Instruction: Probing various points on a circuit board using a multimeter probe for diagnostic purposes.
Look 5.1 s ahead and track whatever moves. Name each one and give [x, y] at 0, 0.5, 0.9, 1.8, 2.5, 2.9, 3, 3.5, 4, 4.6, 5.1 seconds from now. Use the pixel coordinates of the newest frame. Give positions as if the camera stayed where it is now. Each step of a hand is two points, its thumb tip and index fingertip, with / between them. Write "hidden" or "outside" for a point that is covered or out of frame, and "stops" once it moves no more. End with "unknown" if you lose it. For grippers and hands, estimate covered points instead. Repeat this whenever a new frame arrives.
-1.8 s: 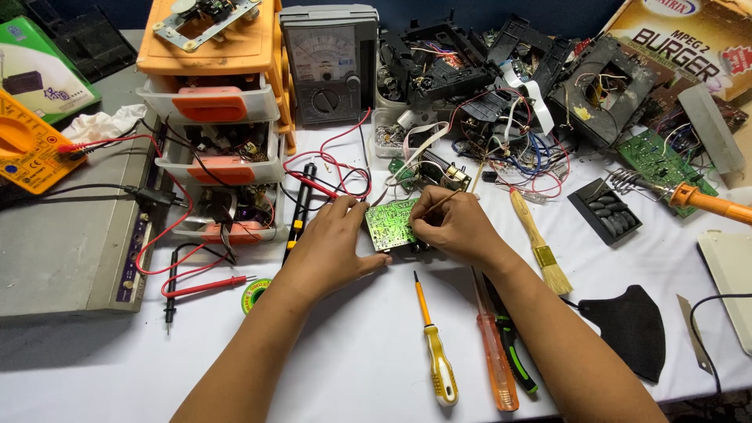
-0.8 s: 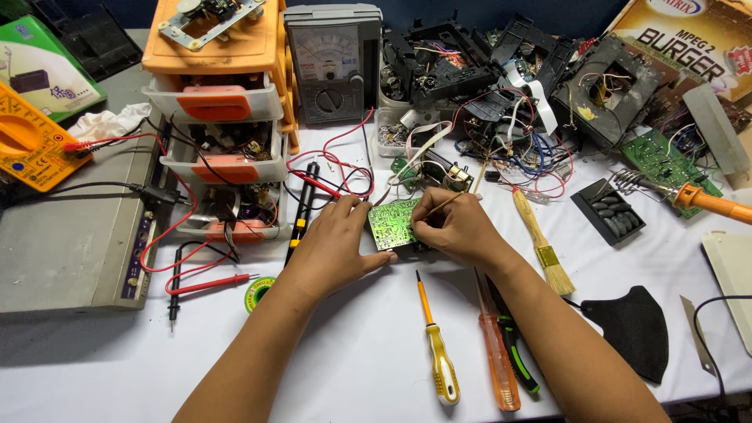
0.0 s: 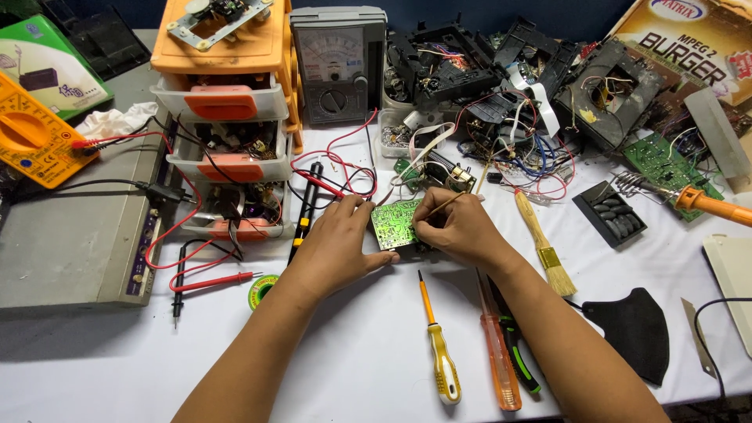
thin wooden stick probe: [443, 204] [441, 204] [442, 205] [534, 156] [486, 203] [486, 204] [474, 210] [452, 216] stops
right hand: [415, 225]/[414, 220] [416, 222]/[414, 220] [416, 224]/[413, 220] [483, 174]/[492, 162] [459, 222]/[457, 213] [457, 221]/[453, 211] [448, 225]/[443, 214] [428, 233]/[422, 225] stops

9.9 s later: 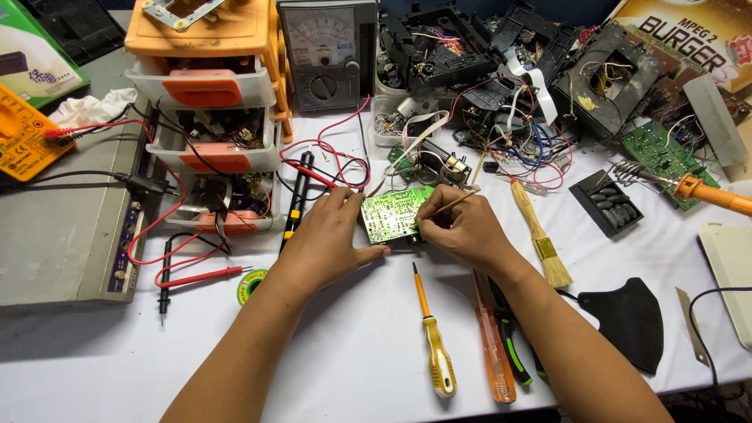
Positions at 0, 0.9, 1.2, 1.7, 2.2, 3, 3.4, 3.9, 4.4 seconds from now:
thin wooden stick probe: [449, 204] [446, 205] [445, 207] [469, 188] [466, 172] [455, 190] [448, 187] [447, 191] [445, 193]
right hand: [420, 225]/[417, 220] [418, 224]/[412, 220] [416, 224]/[413, 219] [438, 205]/[436, 195] [436, 188]/[437, 181] [427, 203]/[426, 197] [424, 200]/[420, 196] [424, 207]/[419, 201] [422, 211]/[417, 207]

